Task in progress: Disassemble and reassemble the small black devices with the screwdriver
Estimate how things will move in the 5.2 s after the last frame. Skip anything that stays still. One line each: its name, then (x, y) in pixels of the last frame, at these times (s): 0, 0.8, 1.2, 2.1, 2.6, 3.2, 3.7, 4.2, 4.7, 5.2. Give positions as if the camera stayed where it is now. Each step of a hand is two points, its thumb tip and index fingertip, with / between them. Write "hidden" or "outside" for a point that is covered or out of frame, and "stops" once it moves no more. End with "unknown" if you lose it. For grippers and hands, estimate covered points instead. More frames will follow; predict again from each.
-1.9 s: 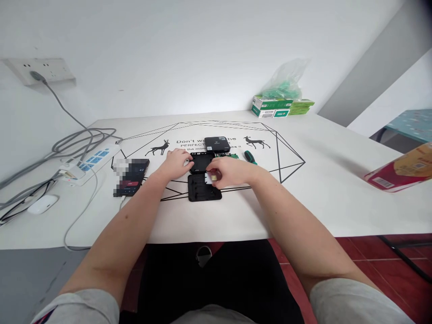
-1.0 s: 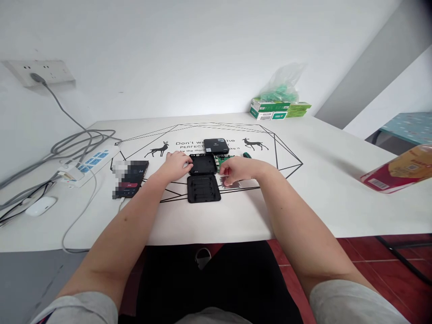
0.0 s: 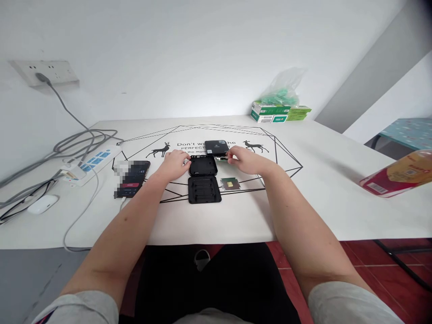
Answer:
silver metal plate with yellow pad: (230, 184) (230, 184) (230, 184) (230, 184) (230, 184) (230, 184) (230, 184) (228, 184) (225, 182) (203, 188)
green circuit board: (224, 158) (200, 164) (204, 162) (202, 164) stops
left hand: (189, 161)/(190, 162) (198, 171)/(191, 170) (196, 170)/(187, 171) (194, 172)/(186, 171) (193, 171)/(190, 169) (193, 172)/(189, 171) (193, 171)/(190, 173) (194, 174)/(194, 171) (194, 189)/(197, 163) (194, 194)/(197, 164)
right hand: (231, 162)/(230, 163) (205, 169)/(205, 171) (206, 168)/(212, 161) (208, 170)/(214, 167) (207, 170)/(213, 168) (207, 171)/(211, 166) (207, 170)/(208, 169) (235, 192)/(234, 180) (230, 189)/(226, 178) (205, 198)/(207, 189)

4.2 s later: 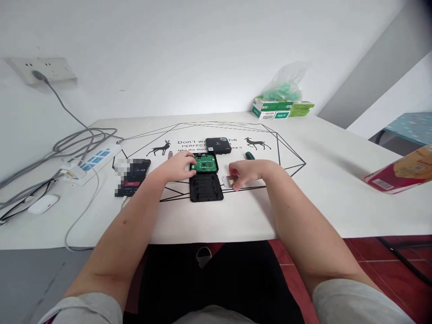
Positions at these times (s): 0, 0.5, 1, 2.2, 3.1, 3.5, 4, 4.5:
silver metal plate with yellow pad: (230, 182) (227, 180) (205, 186) stops
green and black screwdriver: (251, 157) (251, 157) (251, 157) (251, 157) (219, 149) (207, 159) (205, 160) (207, 155)
left hand: (195, 173)/(195, 169) (196, 187)/(198, 161) (195, 192)/(198, 162) (179, 164)/(185, 156) (178, 161)/(183, 160) (180, 162)/(184, 160) stops
right hand: (237, 190)/(236, 178) (232, 187)/(227, 176) (206, 196)/(208, 187) (206, 185)/(206, 178) (213, 151)/(217, 146) (201, 163)/(202, 156) (199, 163)/(199, 158) (201, 159)/(202, 153)

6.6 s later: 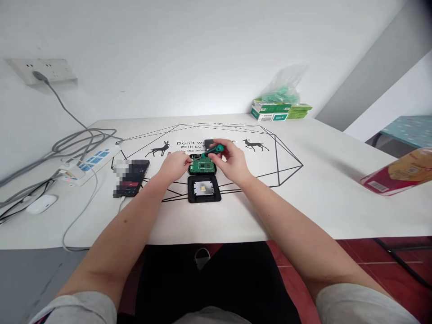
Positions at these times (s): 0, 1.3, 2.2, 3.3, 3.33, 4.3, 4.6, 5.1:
green and black screwdriver: (214, 150) (197, 160) (197, 156) (201, 154) (201, 154) (204, 155) (198, 156) (204, 155)
left hand: (186, 163)/(190, 165) (191, 184)/(192, 186) (186, 169)/(188, 172) (179, 160)/(182, 162) (180, 159)/(182, 162) (180, 159)/(179, 162) (180, 160)/(180, 160) (181, 162)/(181, 164)
right hand: (209, 155)/(212, 142) (199, 159)/(190, 141) (201, 154)/(192, 141) (196, 151)/(198, 143) (195, 152)/(198, 143) (197, 153)/(201, 145) (204, 150)/(199, 144) (197, 154)/(205, 147)

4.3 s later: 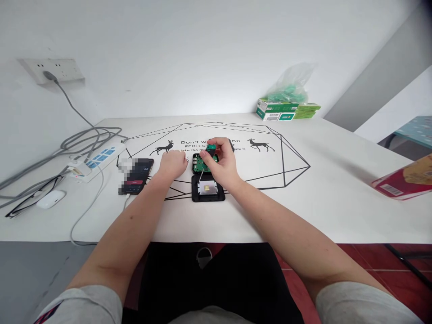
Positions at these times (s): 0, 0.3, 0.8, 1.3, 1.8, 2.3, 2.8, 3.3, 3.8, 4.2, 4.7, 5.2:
green and black screwdriver: (209, 154) (203, 155) (209, 154) (205, 154) (209, 153) (203, 155) (202, 155) (202, 154) (203, 154) (204, 154) (228, 136) (227, 136)
left hand: (184, 158)/(183, 161) (184, 159)/(184, 159) (185, 161)/(184, 162) (186, 160)/(186, 162) (186, 159)/(186, 163) (184, 159)/(185, 163) (189, 155)/(189, 162) (191, 156)/(192, 161) (195, 159)/(189, 165) (205, 158)/(195, 166) (206, 159)/(195, 170) (208, 160)/(197, 171)
right hand: (201, 152)/(206, 144) (209, 149)/(203, 143) (202, 153)/(210, 146) (210, 148)/(201, 143) (202, 152)/(211, 146) (206, 150)/(198, 143) (205, 150)/(198, 143) (203, 154)/(200, 143) (201, 156)/(203, 144) (204, 152)/(208, 141) (234, 131)/(243, 123) (230, 133)/(240, 123)

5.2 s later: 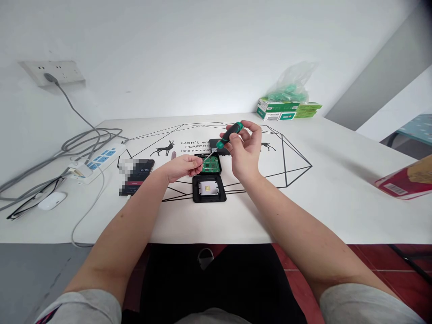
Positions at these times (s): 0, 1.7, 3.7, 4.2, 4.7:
green and black screwdriver: (227, 137) (203, 166) stops
right hand: (231, 133)/(240, 124) (206, 165)/(200, 155) (208, 157)/(204, 152) (206, 157)/(203, 151) (204, 161)/(201, 153)

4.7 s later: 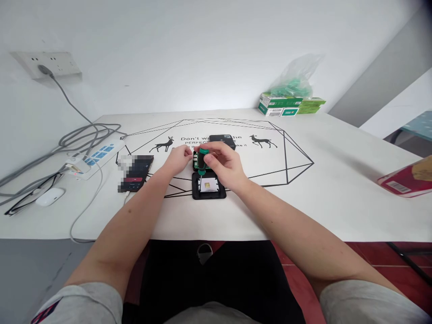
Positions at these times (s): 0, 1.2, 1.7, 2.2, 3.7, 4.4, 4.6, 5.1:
green and black screwdriver: (203, 162) (204, 161) (201, 161) (202, 159) (227, 137) (229, 140) (223, 150) (219, 154)
left hand: (191, 157)/(189, 157) (200, 148)/(193, 155) unknown
right hand: (204, 157)/(201, 149) (207, 155)/(205, 149) (203, 159)/(198, 149) (200, 160)/(201, 141) (221, 145)/(233, 123) (216, 146)/(228, 127) (213, 150)/(219, 135) (209, 155)/(212, 143)

